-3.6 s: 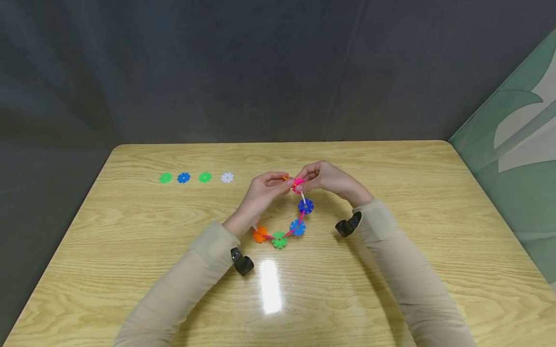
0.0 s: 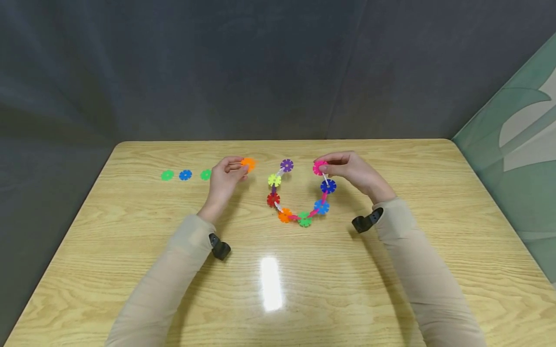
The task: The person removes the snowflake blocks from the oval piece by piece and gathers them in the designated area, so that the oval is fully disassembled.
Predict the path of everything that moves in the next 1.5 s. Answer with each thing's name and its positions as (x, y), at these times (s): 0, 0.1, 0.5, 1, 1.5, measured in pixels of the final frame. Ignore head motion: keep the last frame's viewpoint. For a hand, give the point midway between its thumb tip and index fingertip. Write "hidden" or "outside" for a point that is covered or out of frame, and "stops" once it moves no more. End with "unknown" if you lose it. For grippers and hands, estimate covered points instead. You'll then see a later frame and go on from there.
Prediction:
right hand: (324, 167) (326, 166) (333, 163) stops

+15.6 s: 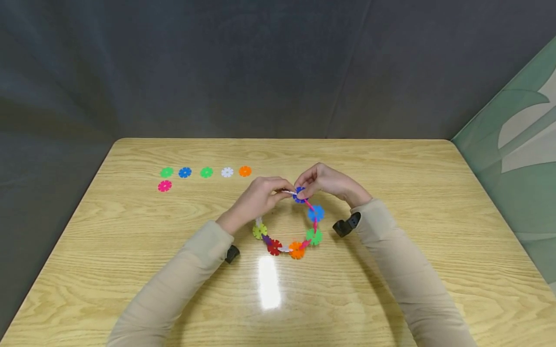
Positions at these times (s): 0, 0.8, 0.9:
oval of multicolored snowflake blocks: (314, 236) (316, 225) (315, 224)
white snowflake block: (289, 192) (256, 179) (250, 181)
left hand: (300, 195) (264, 178) (255, 179)
right hand: (302, 194) (308, 183) (309, 181)

